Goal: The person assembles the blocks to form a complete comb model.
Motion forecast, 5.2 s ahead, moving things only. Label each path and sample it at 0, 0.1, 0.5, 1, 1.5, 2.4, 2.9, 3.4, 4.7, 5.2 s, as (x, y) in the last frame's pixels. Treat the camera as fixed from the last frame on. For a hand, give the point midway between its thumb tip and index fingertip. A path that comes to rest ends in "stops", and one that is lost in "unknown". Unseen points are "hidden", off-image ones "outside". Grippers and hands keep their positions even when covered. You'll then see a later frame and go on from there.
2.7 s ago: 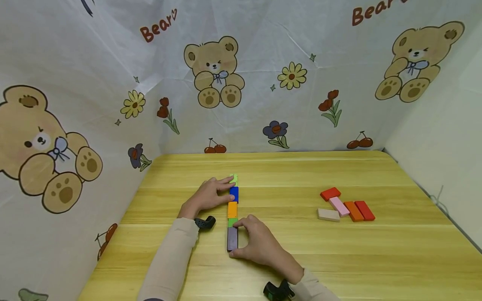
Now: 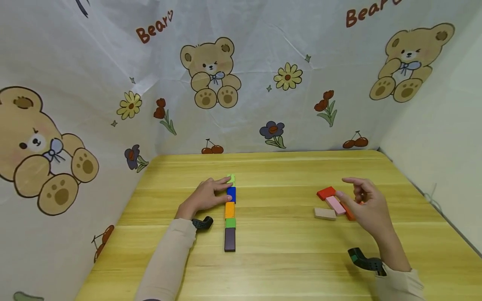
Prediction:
red block: (360, 209) (360, 209) (360, 209) (360, 209) (360, 209) (360, 207) (360, 208) (359, 206) (299, 199) (264, 215)
right hand: (343, 189) (350, 192) (362, 196) (368, 205) (365, 209) (363, 209) (364, 210) (364, 206) (301, 203) (266, 219)

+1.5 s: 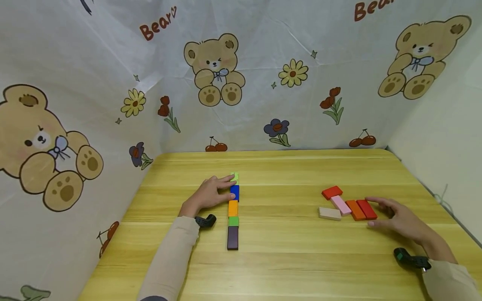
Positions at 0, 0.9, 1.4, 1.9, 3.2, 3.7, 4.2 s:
red block: (367, 209) (366, 208) (367, 208) (366, 206) (303, 199) (267, 214) (240, 241)
right hand: (372, 210) (370, 209) (370, 210) (370, 207) (306, 203) (269, 218) (241, 245)

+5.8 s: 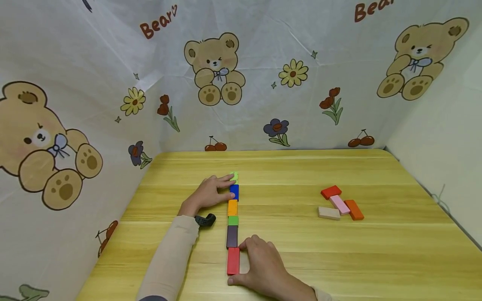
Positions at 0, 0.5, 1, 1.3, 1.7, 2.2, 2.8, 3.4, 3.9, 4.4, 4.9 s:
right hand: (235, 267) (234, 267) (236, 257) (245, 239) (268, 208) (305, 189) (328, 196) (331, 208) (333, 214) stops

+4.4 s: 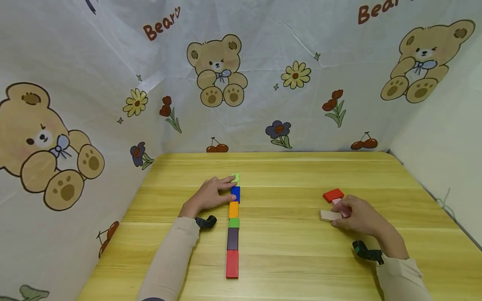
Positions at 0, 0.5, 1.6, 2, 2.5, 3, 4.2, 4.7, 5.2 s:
beige wooden block: (331, 216) (328, 215) (290, 184) (272, 175) (259, 173) (251, 174) (247, 178) stops
right hand: (336, 220) (333, 219) (295, 187) (277, 178) (264, 175) (255, 175) (251, 178) (258, 170) (260, 172)

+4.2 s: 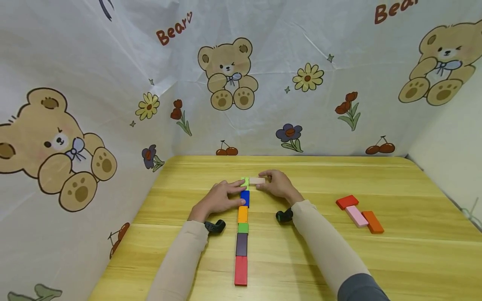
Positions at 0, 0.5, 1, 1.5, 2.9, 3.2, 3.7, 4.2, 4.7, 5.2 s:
right hand: (261, 181) (268, 173) (270, 176) (285, 171) (373, 203) (382, 209) (379, 220) (377, 225) (380, 227) (381, 227)

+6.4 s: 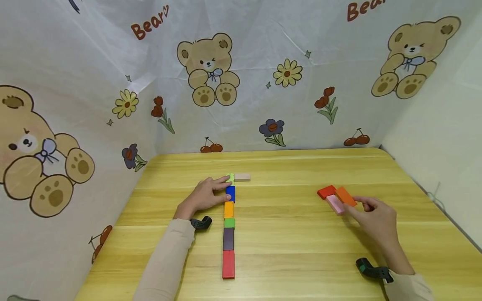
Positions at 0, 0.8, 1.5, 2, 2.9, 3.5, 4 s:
dark orange block: (346, 197) (309, 184) (280, 174) (260, 175) (244, 190) stops
right hand: (352, 205) (317, 190) (288, 180) (267, 180) (250, 192) stops

